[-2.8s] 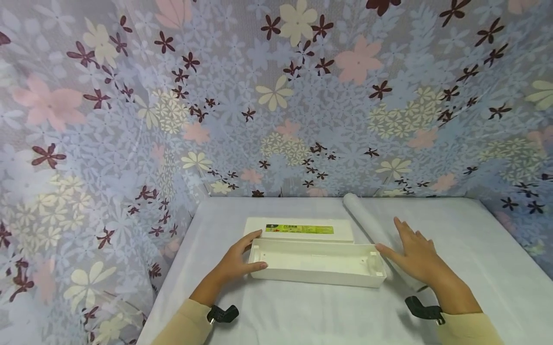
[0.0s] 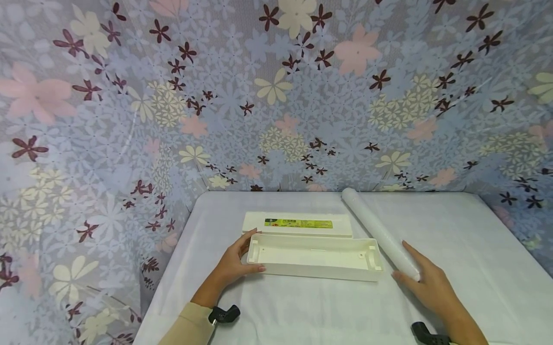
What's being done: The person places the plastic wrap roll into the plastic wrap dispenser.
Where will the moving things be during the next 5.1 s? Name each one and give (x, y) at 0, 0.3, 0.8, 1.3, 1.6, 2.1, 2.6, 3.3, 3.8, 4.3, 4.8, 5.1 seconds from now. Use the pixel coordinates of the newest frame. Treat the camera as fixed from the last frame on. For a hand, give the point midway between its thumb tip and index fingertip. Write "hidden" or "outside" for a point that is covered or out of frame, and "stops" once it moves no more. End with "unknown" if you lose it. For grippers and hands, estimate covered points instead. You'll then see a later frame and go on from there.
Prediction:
plastic wrap roll: (377, 230) (378, 230) (381, 231) (381, 226) (380, 223) (382, 214) (382, 212) (379, 209) (377, 206) (372, 205) (370, 204) (367, 204)
right hand: (402, 254) (403, 253) (410, 251) (413, 244) (415, 241) (420, 231) (420, 225) (418, 220) (418, 217) (415, 215) stops

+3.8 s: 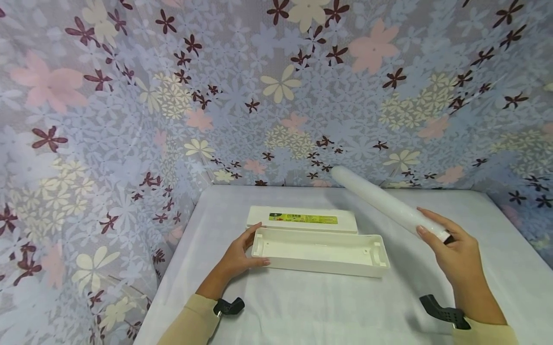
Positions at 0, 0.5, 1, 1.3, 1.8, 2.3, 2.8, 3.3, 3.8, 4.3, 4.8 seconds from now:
plastic wrap roll: (387, 203) (383, 202) (382, 201) (380, 201) (375, 203) (369, 205) (365, 209) (363, 212) (358, 217) (352, 222) (345, 227)
right hand: (426, 214) (422, 213) (422, 211) (422, 212) (419, 213) (416, 215) (413, 217) (411, 219) (406, 221) (401, 225) (394, 227)

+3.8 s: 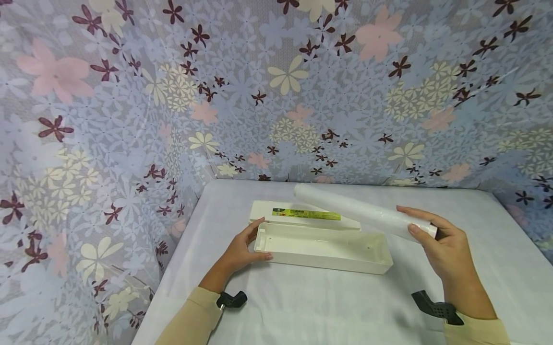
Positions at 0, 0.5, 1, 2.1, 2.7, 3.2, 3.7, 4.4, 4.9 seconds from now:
plastic wrap roll: (364, 212) (358, 216) (350, 221) (338, 230) (337, 231) (334, 234) (330, 236) (327, 238) (325, 238)
right hand: (412, 216) (408, 220) (400, 221) (389, 226) (387, 226) (383, 227) (381, 228) (375, 230) (372, 229)

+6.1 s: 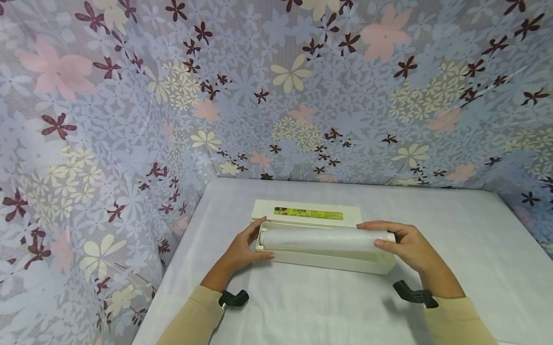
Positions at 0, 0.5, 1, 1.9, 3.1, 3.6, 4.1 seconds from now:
right hand: (375, 233) (374, 236) (373, 238) (370, 243) (365, 248) (363, 248) (377, 238)

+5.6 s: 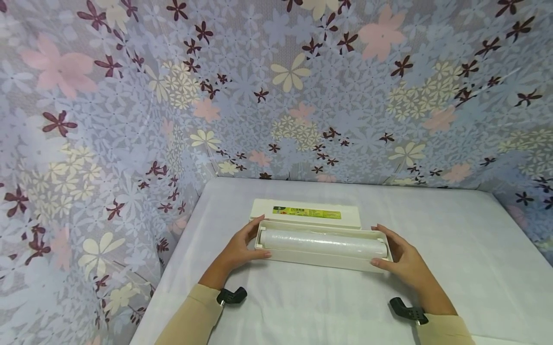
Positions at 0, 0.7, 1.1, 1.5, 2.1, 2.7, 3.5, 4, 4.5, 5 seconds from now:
left hand: (275, 232) (265, 217) (259, 202) (268, 200) (278, 210) (277, 210) (273, 207) (271, 207) (267, 205) (266, 204)

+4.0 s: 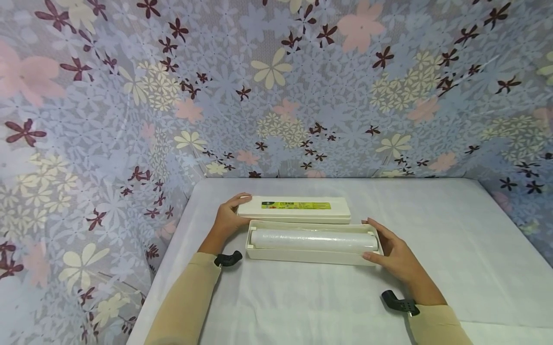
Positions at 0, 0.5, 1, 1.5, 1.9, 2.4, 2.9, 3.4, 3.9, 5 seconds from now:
white dispenser lid with yellow-green label: (295, 207) (291, 203) (290, 201) (292, 199) (293, 201) (298, 204) (301, 208) (304, 214) (306, 220) (313, 230)
left hand: (261, 206) (257, 204) (255, 203) (257, 202) (257, 204) (259, 207) (262, 211) (263, 215) (263, 222) (268, 230)

